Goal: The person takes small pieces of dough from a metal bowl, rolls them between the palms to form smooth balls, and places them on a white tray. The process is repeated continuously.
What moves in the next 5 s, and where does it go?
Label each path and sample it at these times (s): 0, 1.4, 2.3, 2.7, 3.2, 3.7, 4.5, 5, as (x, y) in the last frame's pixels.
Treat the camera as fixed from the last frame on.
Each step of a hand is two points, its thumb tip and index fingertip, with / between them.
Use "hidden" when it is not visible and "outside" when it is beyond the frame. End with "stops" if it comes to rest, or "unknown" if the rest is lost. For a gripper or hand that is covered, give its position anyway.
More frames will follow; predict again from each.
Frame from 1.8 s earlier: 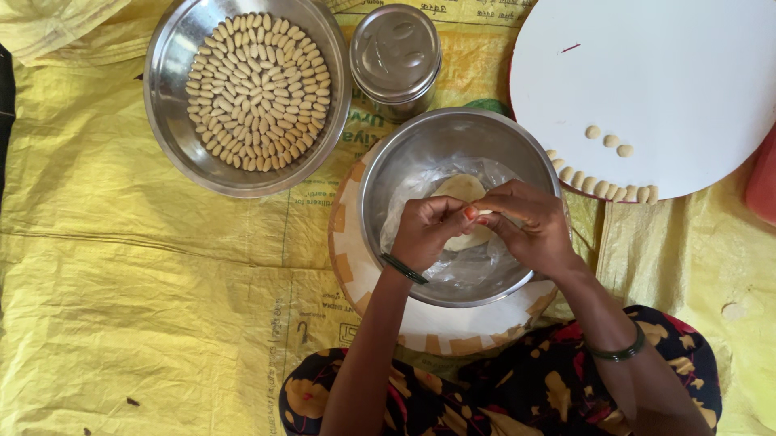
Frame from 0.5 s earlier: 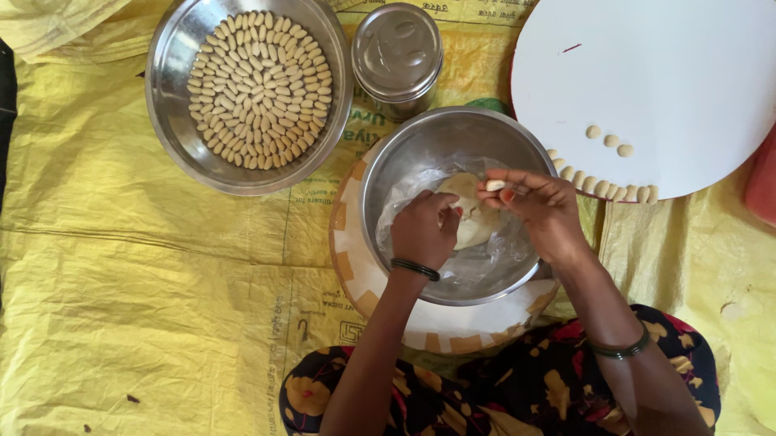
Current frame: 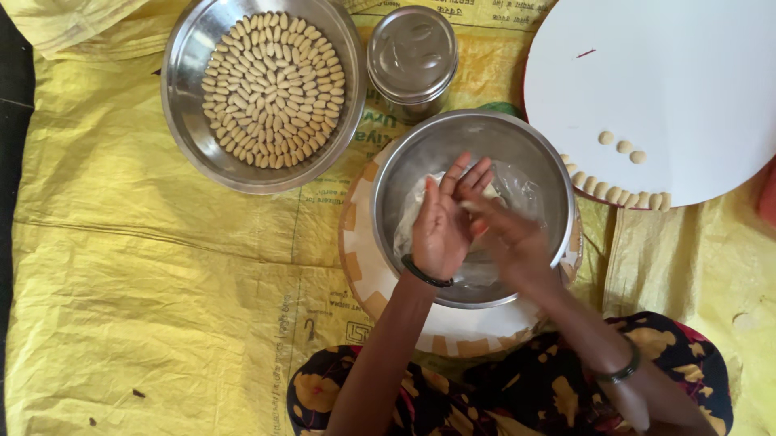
small dough ball: hidden hidden (438, 223) (460, 216) (489, 206) (494, 203) (499, 215) (524, 188)
left hand: (422, 180)/(467, 156) (377, 190)/(439, 151) (370, 191)/(434, 146) (374, 189)/(440, 149) (463, 193)/(477, 174) (488, 207)/(487, 209) (482, 217)/(485, 219) (481, 220)/(473, 212)
right hand: (471, 231)/(465, 206) (450, 261)/(440, 210) (453, 257)/(437, 222) (454, 253)/(438, 215) (492, 214)/(490, 198) (500, 209)/(494, 189) (494, 223)/(493, 210) (528, 192)/(516, 181)

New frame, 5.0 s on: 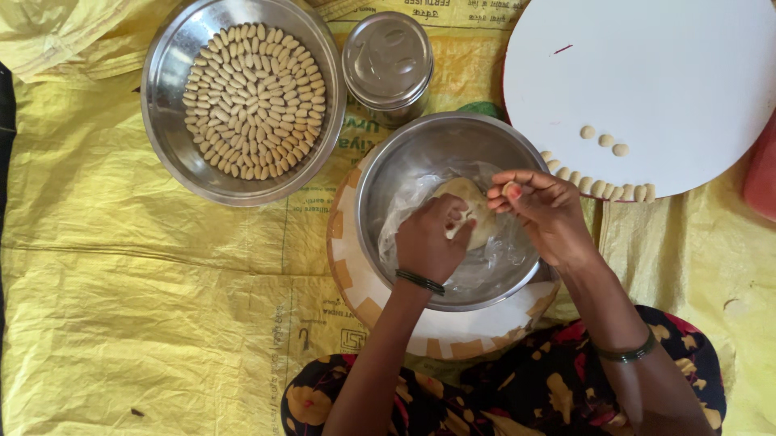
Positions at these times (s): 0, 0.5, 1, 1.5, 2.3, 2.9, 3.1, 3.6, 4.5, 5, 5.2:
small dough ball: (509, 188) (500, 190) hidden hidden hidden hidden hidden hidden (587, 167) stops
left hand: (469, 222)/(460, 214) (458, 209)/(456, 200) (405, 197)/(455, 169) (349, 204)/(412, 154) (361, 202)/(427, 161) (356, 199)/(425, 156) (355, 203)/(420, 155) (438, 208)/(461, 174) (445, 241)/(459, 205) (446, 238)/(450, 201) (446, 234)/(452, 199)
right hand: (513, 192)/(501, 182) (512, 192)/(495, 181) (459, 231)/(455, 218) (432, 272)/(421, 223) (435, 279)/(421, 229) (433, 275)/(421, 228) (441, 252)/(430, 229) (575, 157)/(578, 150) (505, 201)/(499, 186) (465, 225)/(455, 213) (456, 233)/(455, 218)

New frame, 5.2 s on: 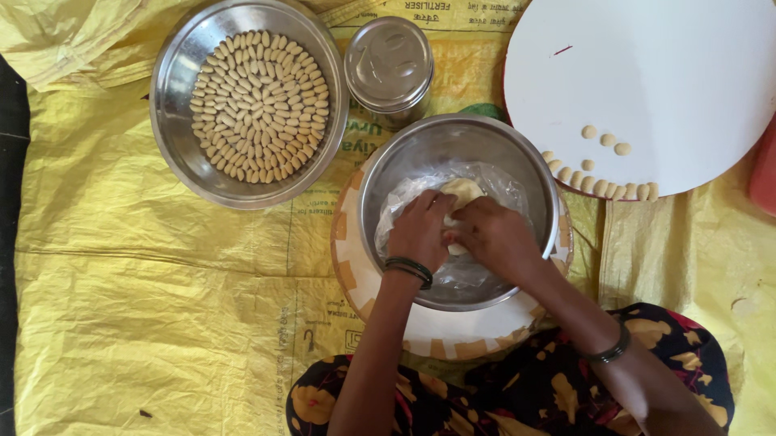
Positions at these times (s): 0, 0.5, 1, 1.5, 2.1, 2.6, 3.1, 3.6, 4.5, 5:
small dough ball: hidden hidden (461, 222) (476, 212) (494, 198) (476, 209) (473, 211) (475, 210) (479, 212) (480, 221)
left hand: (448, 233)/(453, 199) (469, 245)/(460, 209) (470, 233)/(458, 213) (469, 234)/(456, 212) (465, 238)/(458, 216) (469, 216)/(471, 199) (466, 211)/(469, 197) (467, 211)/(469, 199) (472, 217)/(468, 205) (467, 222)/(472, 221)
right hand: (458, 232)/(457, 218) (471, 232)/(459, 216) (472, 221)/(465, 212) (469, 229)/(458, 213) (496, 210)/(488, 195) (484, 212)/(479, 202) (482, 216)/(478, 203) (485, 214)/(477, 203) (488, 212)/(481, 200) (475, 231)/(468, 207)

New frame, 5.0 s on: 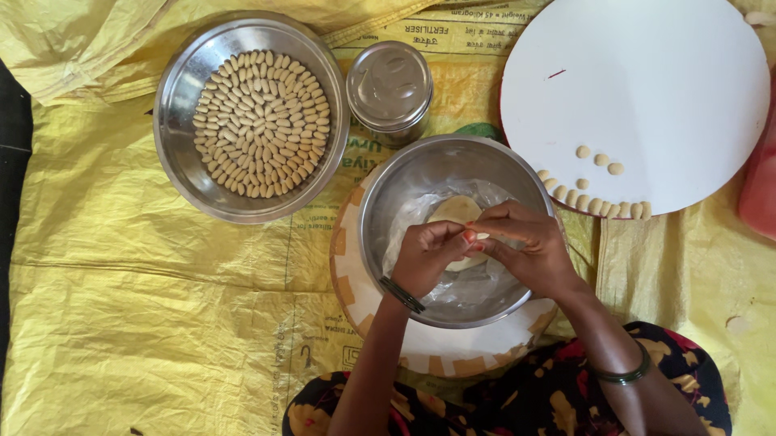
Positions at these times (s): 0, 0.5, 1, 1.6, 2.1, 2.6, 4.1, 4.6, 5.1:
small dough ball: (481, 236) (483, 234) (504, 215) (481, 222) (481, 222) (478, 223) hidden hidden hidden
left hand: (468, 237)/(474, 236) (467, 236)/(471, 238) (457, 242)/(460, 238) (476, 225)/(475, 212) (480, 236)/(476, 216) (466, 228)/(470, 217) (362, 215)/(442, 171) (362, 217)/(429, 174) (347, 217)/(419, 167)
right hand: (476, 246)/(470, 222) (481, 237)/(479, 227) (508, 219)/(509, 199) (493, 227)/(484, 212) (490, 227)/(484, 213) (487, 226)/(482, 214) (458, 283)/(438, 243) (442, 289)/(427, 239) (438, 302)/(415, 250)

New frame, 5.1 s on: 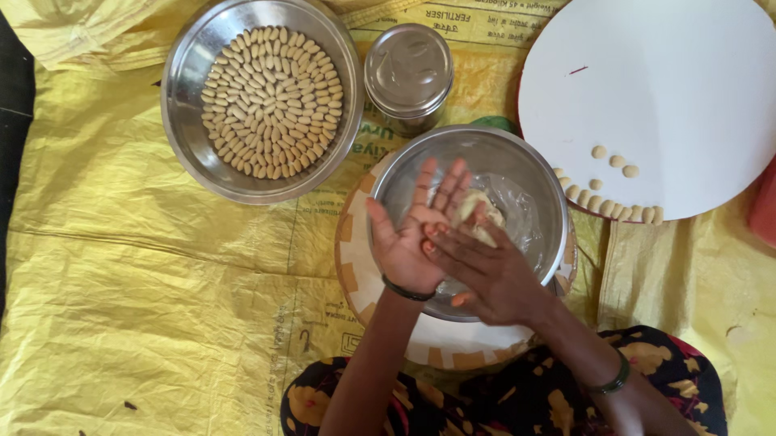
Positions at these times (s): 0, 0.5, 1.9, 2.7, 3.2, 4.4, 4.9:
left hand: (365, 203)/(439, 157) (374, 201)/(445, 163) (479, 261)/(486, 208) (464, 258)/(463, 186) (477, 242)/(474, 219) (490, 224)/(490, 215) (485, 224)/(495, 209)
right hand: (451, 294)/(429, 241) (454, 279)/(437, 231) (630, 170)/(631, 155) (482, 239)/(466, 225) (483, 239)/(475, 229) (503, 228)/(504, 219) (499, 229)/(496, 207)

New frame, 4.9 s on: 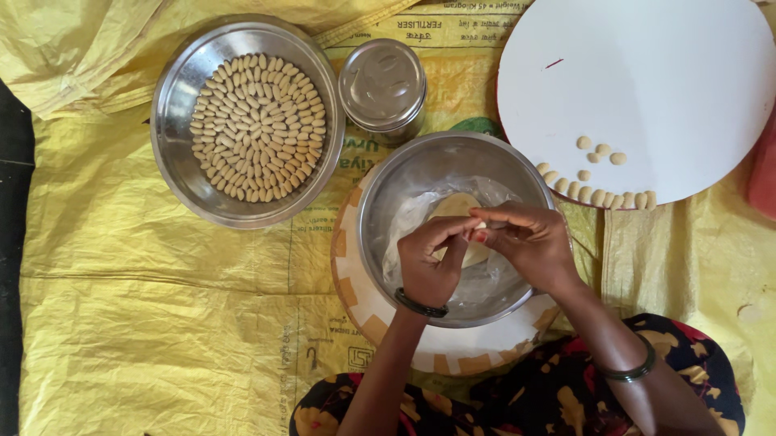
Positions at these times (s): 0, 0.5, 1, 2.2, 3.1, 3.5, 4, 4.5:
small dough ball: (480, 225) (476, 226) (478, 234) (500, 207) (471, 223) stops
left hand: (466, 230)/(474, 215) (466, 229)/(463, 218) (467, 236)/(472, 235) (448, 237)/(453, 236) (466, 222)/(460, 213) (465, 227)/(462, 214) (468, 235)/(470, 220) (463, 230)/(460, 211)
right hand: (482, 233)/(476, 212) (476, 239)/(471, 215) (476, 240)/(472, 224) (501, 207)/(495, 198) (484, 230)/(478, 215) (491, 227)/(479, 216) (482, 228)/(480, 221) (482, 229)/(477, 216)

